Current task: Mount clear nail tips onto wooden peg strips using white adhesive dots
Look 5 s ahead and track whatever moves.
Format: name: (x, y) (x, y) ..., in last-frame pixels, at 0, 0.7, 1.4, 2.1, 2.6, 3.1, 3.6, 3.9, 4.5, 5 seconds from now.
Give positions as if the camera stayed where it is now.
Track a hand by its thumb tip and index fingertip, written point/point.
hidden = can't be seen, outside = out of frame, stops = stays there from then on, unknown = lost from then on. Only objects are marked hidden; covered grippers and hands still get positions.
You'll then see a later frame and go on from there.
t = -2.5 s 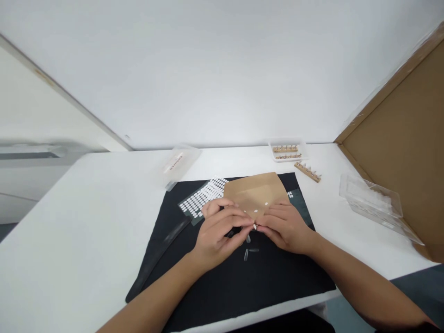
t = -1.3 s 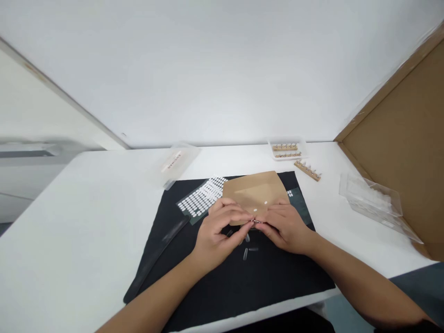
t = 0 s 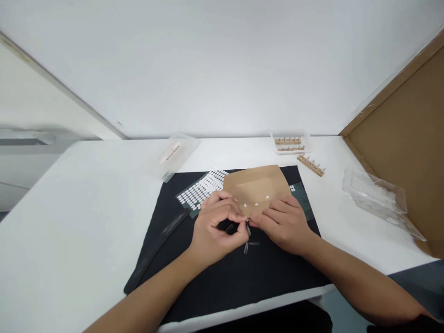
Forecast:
left hand: (244, 217)/(243, 226) (250, 216)/(253, 217) (252, 222)/(253, 227) (249, 222)/(250, 229) (250, 216)/(254, 217) (251, 216)/(254, 219) (249, 216)/(252, 220) (247, 218)/(251, 219) (245, 219)/(248, 221) (248, 218)/(251, 218)
right hand: (252, 220)/(255, 218) (255, 222)/(260, 223) (258, 220)/(260, 222) (254, 230)/(255, 227) (259, 217)/(260, 216) (262, 214)/(261, 219) stops

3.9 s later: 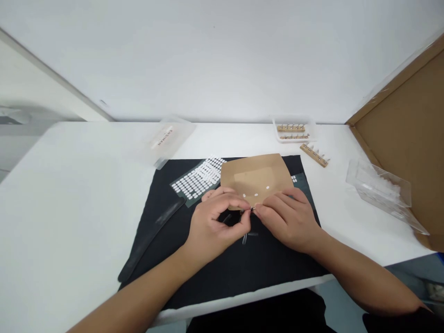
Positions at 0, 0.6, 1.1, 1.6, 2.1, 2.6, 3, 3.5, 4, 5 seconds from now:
small metal nail peg: (252, 209) (250, 210) (253, 211) (255, 209) (255, 210) (257, 210) (257, 211) (259, 209) (269, 203) (284, 206)
left hand: (246, 209)/(250, 211) (244, 210)/(247, 213) (247, 210)/(250, 210) (251, 209)/(252, 210) (250, 209)/(253, 210) (251, 210)/(254, 208) (254, 209)/(255, 214) (255, 206)/(255, 212) (240, 192)/(242, 193) (241, 200)/(243, 202)
right hand: (261, 209)/(261, 215) (258, 210)/(259, 216) (259, 207)/(260, 213) (262, 206)/(260, 210) (260, 208)/(260, 209) (260, 211)/(258, 210) (261, 211)/(256, 211) (261, 210)/(256, 211) (271, 203)/(267, 203) (286, 209)/(285, 209)

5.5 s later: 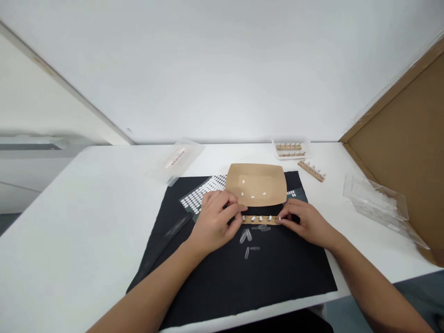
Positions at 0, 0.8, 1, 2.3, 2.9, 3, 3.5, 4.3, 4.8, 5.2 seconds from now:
small metal nail peg: (270, 218) (270, 218) (270, 218) (271, 218) (272, 218) (274, 215) (275, 186) (277, 188) (257, 208) (257, 215)
left hand: (237, 209)/(245, 209) (252, 222)/(251, 215) (252, 222)/(250, 217) (254, 225)/(249, 221) (255, 227)/(250, 222) (255, 227)/(253, 222) (235, 205)/(243, 197) (236, 212)/(242, 213) (247, 212)/(252, 208) (250, 217)/(255, 214)
right hand: (281, 220)/(279, 220) (281, 221)/(278, 222) (281, 221)/(278, 222) (272, 219)/(272, 214) (273, 219)/(272, 220) (277, 217)/(276, 218) (275, 189)/(276, 191) (281, 190)/(274, 189) (264, 210)/(259, 207) (260, 216)/(257, 217)

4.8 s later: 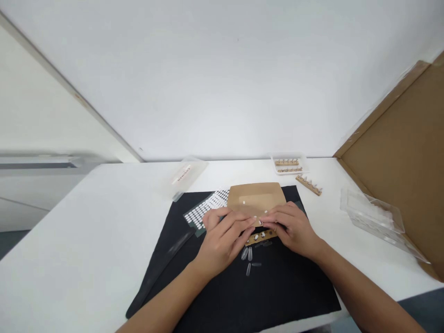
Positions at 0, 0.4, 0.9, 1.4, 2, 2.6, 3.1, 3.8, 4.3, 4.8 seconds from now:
small metal nail peg: (259, 222) (259, 229) (258, 229) (257, 230) (258, 231) (258, 229) (257, 228) (257, 230) (255, 232) (256, 234)
left hand: (250, 226)/(254, 222) (253, 231)/(257, 228) (251, 231)/(255, 229) (250, 230)/(254, 229) (252, 233)/(256, 233) (252, 229)/(256, 229) (252, 228)/(256, 228) (253, 229)/(256, 230) (251, 230)/(255, 233) (250, 234)/(255, 235)
right hand: (266, 224)/(261, 221) (262, 230)/(259, 231) (259, 232)/(257, 229) (259, 234)/(257, 229) (261, 237)/(258, 233) (262, 233)/(260, 230) (262, 232)/(259, 232) (263, 233)/(260, 236) (261, 236)/(258, 239) (261, 239)/(259, 239)

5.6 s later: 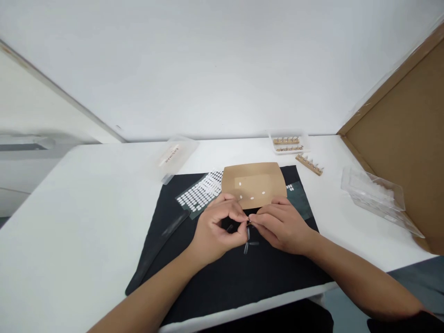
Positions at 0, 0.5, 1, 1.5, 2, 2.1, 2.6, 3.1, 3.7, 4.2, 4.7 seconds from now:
left hand: (246, 219)/(244, 225) (250, 219)/(251, 221) (250, 219)/(250, 223) (251, 221)/(252, 228) (252, 219)/(252, 224) (252, 219)/(253, 224) (250, 216)/(254, 221) (244, 218)/(244, 221) (244, 220)/(242, 223) (246, 219)/(246, 220) (253, 219)/(253, 221)

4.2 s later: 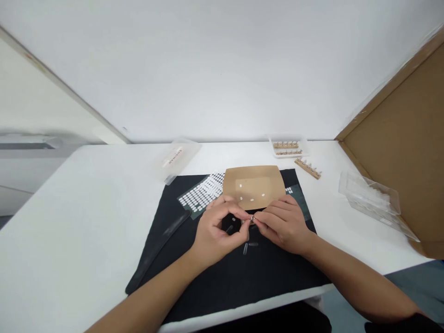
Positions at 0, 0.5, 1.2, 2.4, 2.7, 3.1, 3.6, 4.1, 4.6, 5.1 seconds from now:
left hand: (247, 219)/(247, 220) (253, 219)/(253, 221) (252, 219)/(253, 223) (246, 223)/(248, 229) (246, 223)/(250, 230) (253, 224)/(256, 224) (255, 227)/(257, 225) (254, 226)/(258, 227) (254, 224)/(258, 226) (251, 224)/(253, 229)
right hand: (256, 218)/(258, 221) (259, 219)/(261, 221) (258, 225)/(258, 224) (253, 226)/(254, 228) (254, 228)/(255, 231) (257, 227)/(261, 234) (258, 229)/(261, 236) (259, 230)/(261, 237) (260, 230)/(260, 236) (255, 231)/(259, 237)

